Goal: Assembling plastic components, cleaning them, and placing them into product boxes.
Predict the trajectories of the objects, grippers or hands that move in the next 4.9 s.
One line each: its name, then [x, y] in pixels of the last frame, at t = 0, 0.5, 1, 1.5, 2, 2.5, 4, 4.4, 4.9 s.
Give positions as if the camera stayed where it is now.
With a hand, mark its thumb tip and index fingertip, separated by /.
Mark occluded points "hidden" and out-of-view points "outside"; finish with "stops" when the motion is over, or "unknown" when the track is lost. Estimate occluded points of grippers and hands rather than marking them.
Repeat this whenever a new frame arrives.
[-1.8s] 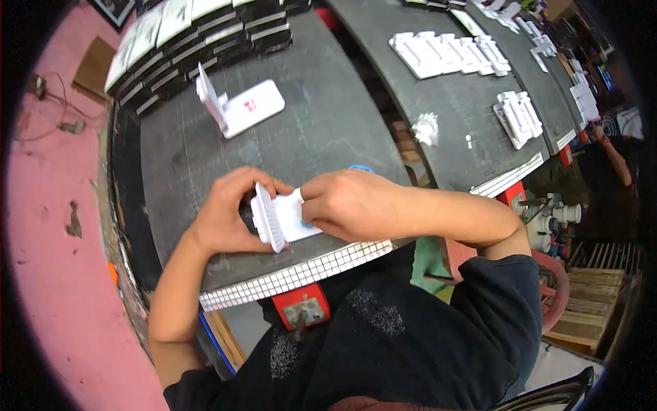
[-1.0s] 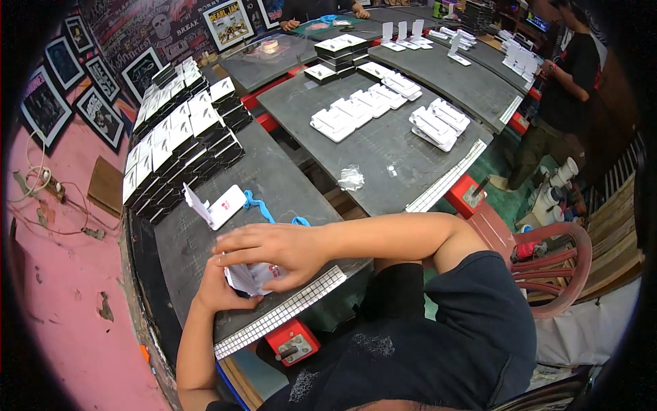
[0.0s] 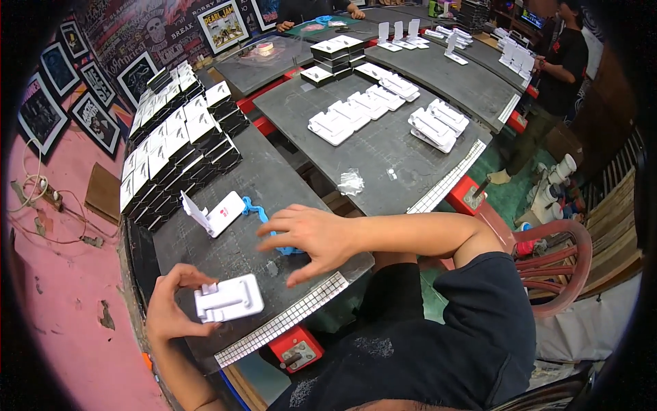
white folding phone stand: [229, 299] [284, 237] [380, 90] [389, 88] stops
white folding phone stand: [214, 215] [214, 215] [214, 215] [214, 215] [212, 217] [222, 279] [247, 282] stops
blue cloth strip: [266, 221] [266, 221] [266, 221] [266, 221] [266, 221] [266, 221] [231, 271] [236, 274] [240, 277]
left hand: [220, 322]/[204, 277] [275, 261]/[260, 214] [356, 375]/[341, 369] [359, 380]/[358, 377] [321, 359]/[306, 354] [232, 311]/[172, 276] [264, 304]/[247, 269] stops
right hand: [289, 288]/[268, 250] [308, 248]/[286, 218] [381, 101]/[388, 87] [327, 110]/[320, 91] [241, 217]/[213, 194] [266, 279]/[229, 257] [285, 279]/[266, 277] [285, 276]/[273, 274] [284, 270]/[273, 272]

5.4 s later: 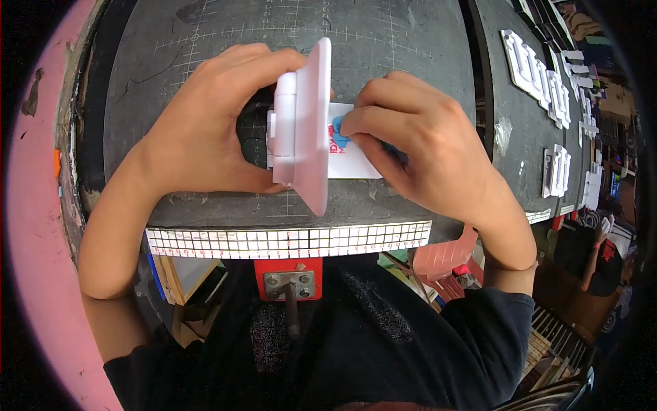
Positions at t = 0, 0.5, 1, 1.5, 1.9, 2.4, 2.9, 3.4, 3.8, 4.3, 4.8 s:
white folding phone stand: [313, 134] [311, 134] [312, 130] [316, 132] [313, 132] [308, 130] [309, 131] [303, 137] [325, 140] [345, 166] [299, 165]
blue cloth strip: [340, 132] [338, 152] [340, 147] [342, 143] [344, 140] [340, 127] [350, 127] [350, 135] [408, 89] [425, 62] [425, 62]
left hand: [286, 173]/[308, 93] [281, 174]/[311, 88] [290, 177]/[333, 65] [291, 179]/[337, 61] [290, 179]/[334, 61] [285, 184]/[337, 64] [285, 184]/[334, 60] [288, 185]/[332, 58] [285, 184]/[333, 61] [297, 183]/[343, 72] [295, 194]/[337, 78]
right hand: [362, 144]/[359, 131] [361, 149]/[348, 136] [363, 152]/[355, 141] [371, 149]/[365, 142] [374, 146]/[364, 139] [366, 142]/[357, 133] [375, 127]/[369, 122] [374, 138]/[364, 126] [390, 86]/[381, 72] [359, 178]/[349, 122] [353, 194]/[337, 145]

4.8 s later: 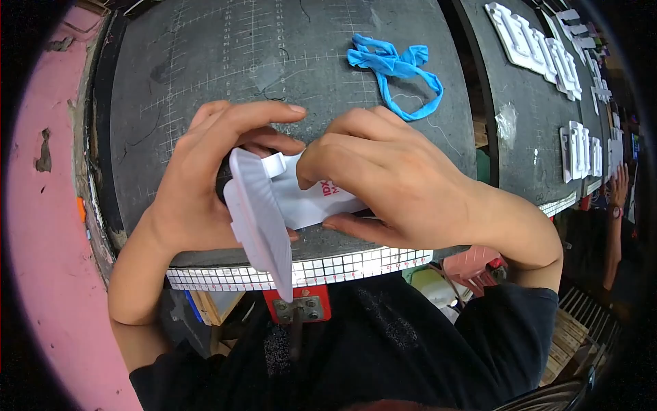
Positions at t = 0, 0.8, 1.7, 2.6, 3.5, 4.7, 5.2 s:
left hand: [286, 229]/[295, 114] [287, 230]/[296, 115] [290, 229]/[297, 120] [284, 232]/[287, 123] [285, 241]/[288, 125] [292, 241]/[287, 129] [295, 239]/[288, 128]
right hand: [342, 222]/[306, 183] [341, 226]/[306, 181] [340, 225]/[313, 172] [339, 224]/[321, 172] [343, 224]/[331, 164] [359, 185]/[348, 152] [353, 180]/[351, 164]

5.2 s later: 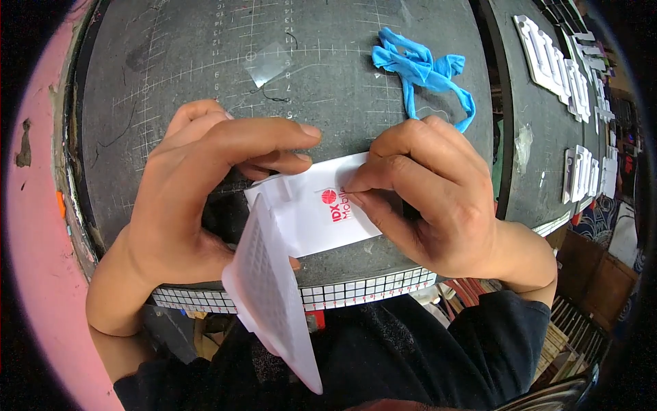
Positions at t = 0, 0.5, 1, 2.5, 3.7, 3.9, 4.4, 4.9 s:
white folding phone stand: [291, 228] [287, 230] [288, 229] [328, 205] [331, 201] [333, 198] [325, 194] [320, 193]
blue cloth strip: [422, 72] [422, 72] [422, 72] [425, 214] hidden hidden hidden hidden
left hand: [294, 263]/[293, 139] [289, 262]/[291, 144] [288, 265]/[288, 146] [265, 240]/[312, 124] [268, 248]/[307, 125] [268, 245]/[299, 123] [267, 235]/[303, 111] [266, 243]/[318, 118]
right hand: [362, 199]/[363, 183] [361, 204]/[362, 189] [368, 197]/[366, 183] [370, 214]/[360, 194] [382, 220]/[357, 203] [383, 210]/[348, 193] [360, 218]/[355, 199] [355, 199]/[353, 185]

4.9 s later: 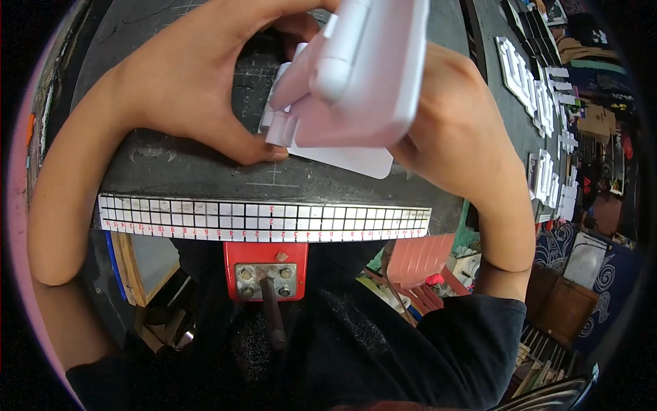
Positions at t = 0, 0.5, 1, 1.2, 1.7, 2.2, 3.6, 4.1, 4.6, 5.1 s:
white folding phone stand: [345, 95] [348, 97] [324, 99] [315, 94] [323, 92] [354, 101] [361, 103] [349, 101] [352, 104] [343, 100]
blue cloth strip: hidden hidden [393, 151] [391, 112] [415, 71] stops
left hand: [265, 154]/[361, 34] [271, 157]/[371, 38] [251, 159]/[344, 44] [240, 146]/[336, 35] [256, 139]/[344, 31] [263, 168]/[348, 43] [258, 167]/[346, 50] [259, 172]/[360, 35] [261, 161]/[376, 27] [253, 160]/[376, 27]
right hand: [370, 114]/[370, 101] [372, 152]/[373, 141] [365, 132]/[368, 125] [368, 100]/[369, 97] [429, 84]/[429, 43] [371, 150]/[376, 107] [387, 156]/[382, 112] [378, 153]/[364, 110] [355, 178]/[329, 163] [358, 163]/[318, 155]

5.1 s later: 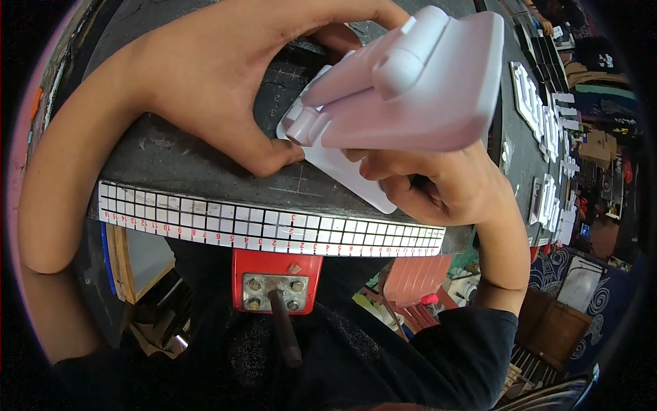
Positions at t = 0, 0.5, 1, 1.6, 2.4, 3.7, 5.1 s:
white folding phone stand: [380, 111] [369, 118] [351, 115] [337, 118] [346, 120] [346, 122] [422, 134]
left hand: [280, 163]/[418, 43] [298, 154]/[420, 40] [324, 197]/[451, 62] [292, 162]/[403, 59] [308, 183]/[434, 78] [291, 173]/[404, 56] unknown
right hand: [382, 177]/[351, 165] [387, 164]/[353, 136] [369, 166]/[360, 143] [368, 169]/[350, 140] [372, 170]/[357, 138] [378, 161]/[370, 143] [360, 161]/[392, 136]

